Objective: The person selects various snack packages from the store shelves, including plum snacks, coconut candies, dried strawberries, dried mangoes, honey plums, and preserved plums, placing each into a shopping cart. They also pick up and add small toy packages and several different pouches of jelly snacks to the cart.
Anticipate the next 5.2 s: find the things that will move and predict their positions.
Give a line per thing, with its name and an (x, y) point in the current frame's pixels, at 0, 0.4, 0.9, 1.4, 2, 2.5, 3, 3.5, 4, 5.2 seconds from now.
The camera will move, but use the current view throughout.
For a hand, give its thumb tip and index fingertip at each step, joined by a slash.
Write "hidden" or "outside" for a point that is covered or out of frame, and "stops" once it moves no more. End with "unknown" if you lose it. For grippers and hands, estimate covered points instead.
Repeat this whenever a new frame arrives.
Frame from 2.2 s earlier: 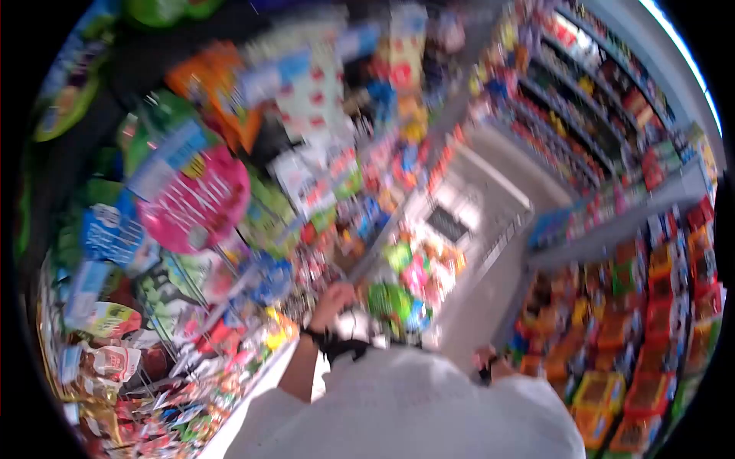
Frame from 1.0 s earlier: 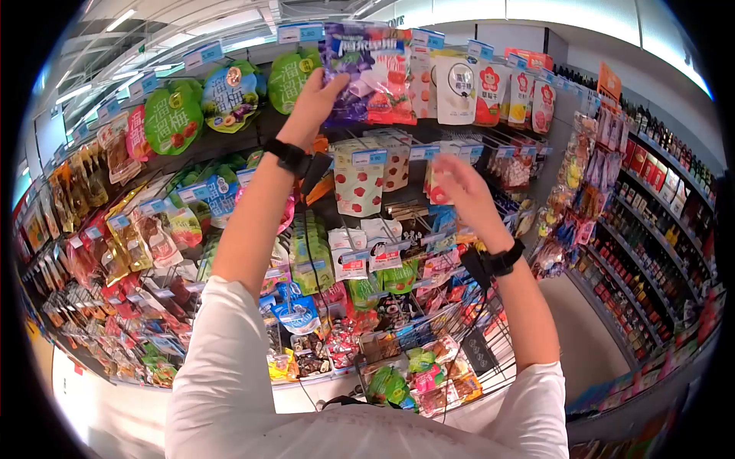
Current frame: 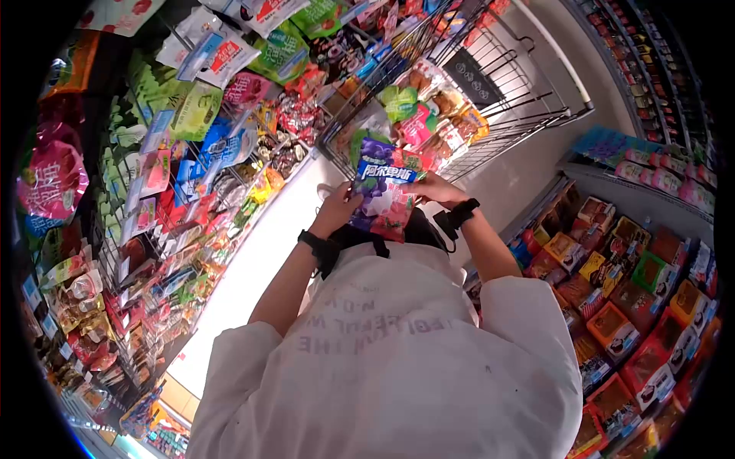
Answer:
purple and red candy bag: (384, 190) (360, 138) (350, 133) (350, 133) (350, 133) (350, 133) (350, 133) (350, 133) hidden hidden
purple and red candy bag: hidden hidden hidden hidden hidden hidden (289, 89) (421, 153) (365, 128) (368, 131)
green plum snack pack: (373, 161) (373, 161) (373, 161) (373, 161) (373, 161) (373, 161) (373, 161) (373, 161) (392, 147) (389, 160)
left hand: (359, 195)/(358, 187) (315, 219)/(317, 212) (309, 223)/(315, 221) (259, 151)/(268, 137) unknown
right hand: (405, 183)/(401, 176) (373, 127)/(378, 131) (373, 138)/(376, 136) (494, 156)/(489, 155) unknown

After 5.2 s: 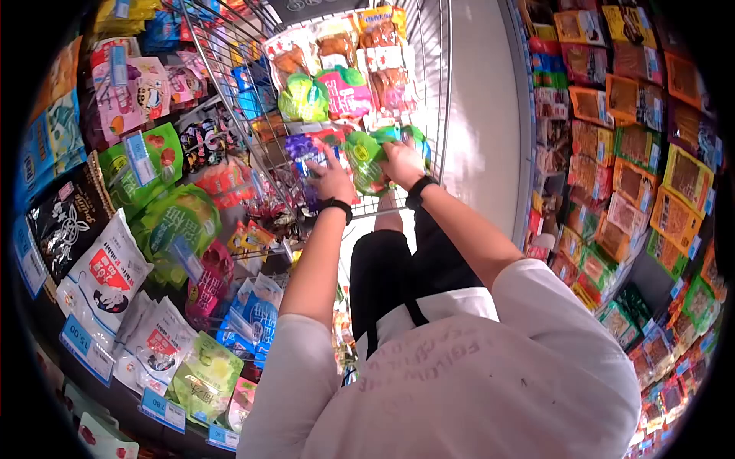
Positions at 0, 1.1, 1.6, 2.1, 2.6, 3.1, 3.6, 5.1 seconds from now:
purple and red candy bag: (318, 161) (298, 63) stops
pink hawthorn snack pouch: hidden hidden hidden hidden hidden (119, 88) outside outside
green plum snack pack: (367, 161) (363, 54) stops
left hand: (343, 171)/(324, 144) (144, 332)/(130, 309) unknown
right hand: (383, 161)/(387, 151) (428, 50)/(419, 33) (446, 58)/(432, 51) (508, 34)/(503, 35) unknown

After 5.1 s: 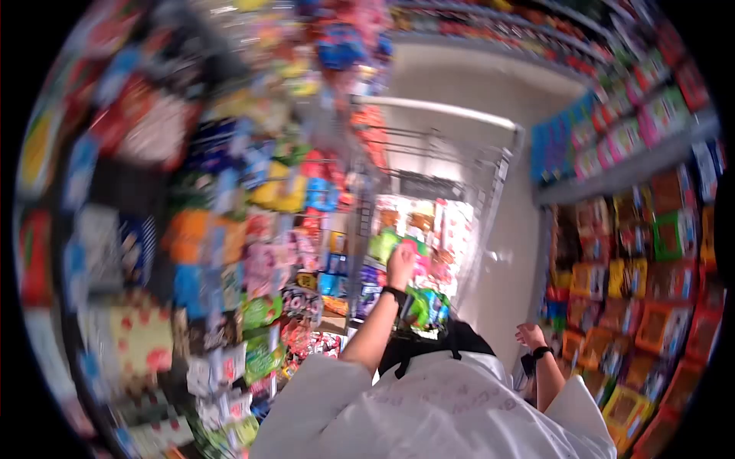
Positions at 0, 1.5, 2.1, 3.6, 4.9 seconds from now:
left hand: (413, 250)/(409, 246) outside unknown

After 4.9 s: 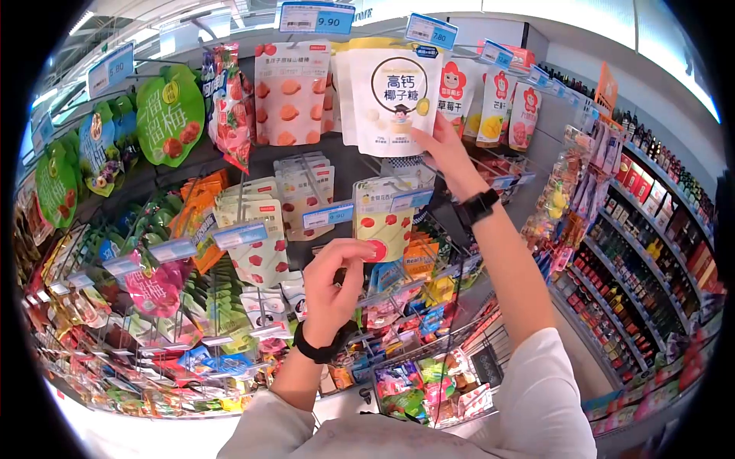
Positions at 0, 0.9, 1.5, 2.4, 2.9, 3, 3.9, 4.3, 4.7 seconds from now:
white coconut candy pouch: (395, 99) (485, 261) (482, 376) (467, 376) stops
white coconut candy pouch: hidden (370, 101) (370, 101) (370, 101) (370, 101) (370, 101) (370, 101) (380, 92) (390, 90)
left hand: (358, 258)/(368, 253) (468, 295)/(466, 280) (468, 384)/(469, 381) (457, 379)/(452, 374) (443, 384)/(436, 378) (443, 387)/(440, 387) (325, 300)/(337, 268) (251, 265)/(272, 228) (284, 231)/(310, 203)
right hand: (414, 128)/(424, 108) (490, 314)/(492, 289) (475, 398)/(477, 388) (479, 407)/(474, 405) (487, 432)/(482, 432) (484, 426)/(479, 426) (416, 143)/(414, 142) (400, 116)/(399, 123) (427, 90)/(429, 96)

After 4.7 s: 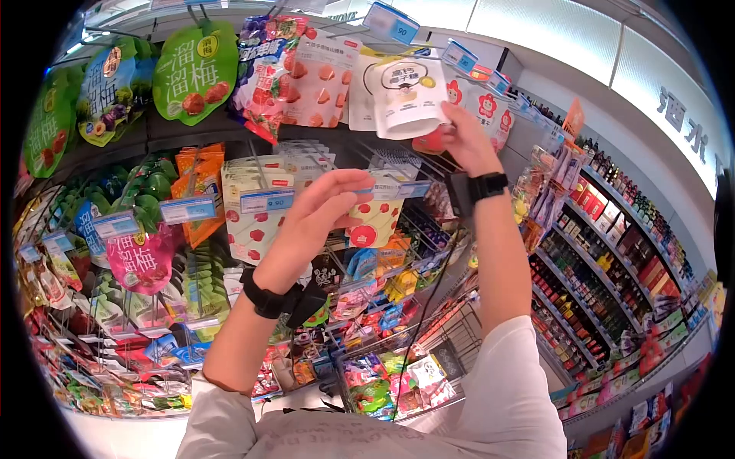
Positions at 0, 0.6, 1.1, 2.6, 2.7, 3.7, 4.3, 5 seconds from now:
white coconut candy pouch: (409, 95) (456, 223) (402, 406) (435, 368) stops
dried strawberry pouch: (450, 106) (450, 106) (450, 106) (450, 106) (450, 106) (435, 109) (475, 126) (475, 333)
left hand: (351, 190)/(366, 172) (435, 241)/(432, 214) (406, 399)/(406, 393) (414, 347)/(411, 341) (402, 328)/(400, 322) (422, 239)/(429, 235) (473, 148)/(468, 120) (457, 349)/(454, 342)
right hand: (447, 102)/(445, 107) (475, 271)/(473, 261) (418, 406)/(415, 401) (476, 410)/(471, 410) (493, 353)/(488, 354) (445, 130)/(446, 131) (484, 130)/(484, 134) (473, 344)/(467, 336)

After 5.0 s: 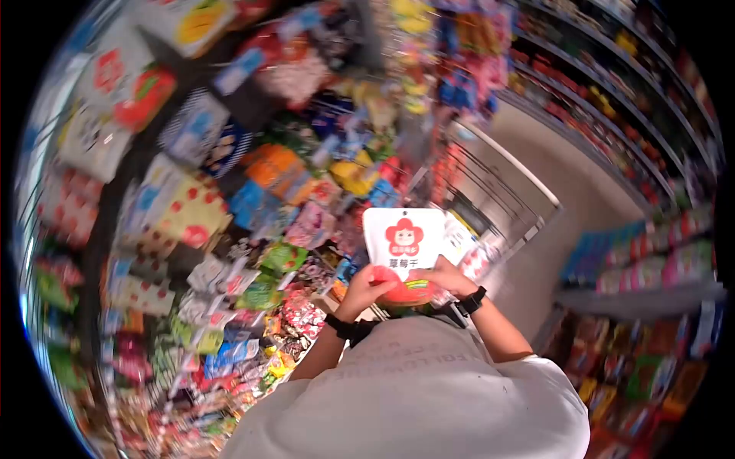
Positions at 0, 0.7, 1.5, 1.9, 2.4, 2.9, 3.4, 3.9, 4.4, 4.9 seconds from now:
dried strawberry pouch: (404, 255) (419, 259) (430, 219) hidden hidden hidden hidden hidden (434, 215) (434, 215)
dried strawberry pouch: (126, 78) (126, 78) (126, 78) (126, 78) (126, 78) (130, 74) (122, 54) (333, 176) (403, 267) (433, 276)
left hand: (394, 280)/(392, 265) (401, 264)/(402, 258) (364, 312)/(367, 314) (335, 281)/(340, 279) (198, 248)/(208, 230) (110, 234)/(112, 212) (108, 228)/(112, 203) (323, 227)/(330, 219) (391, 276)/(394, 278) (378, 286)/(379, 283)
right hand: (413, 268)/(407, 251) (422, 277)/(420, 275) (419, 235)/(422, 235) (459, 268)/(456, 268) (240, 114)/(236, 115) (127, 98)/(125, 100) (94, 65)/(93, 67) (373, 232)/(373, 224) (438, 298)/(432, 290) (430, 279)/(426, 279)

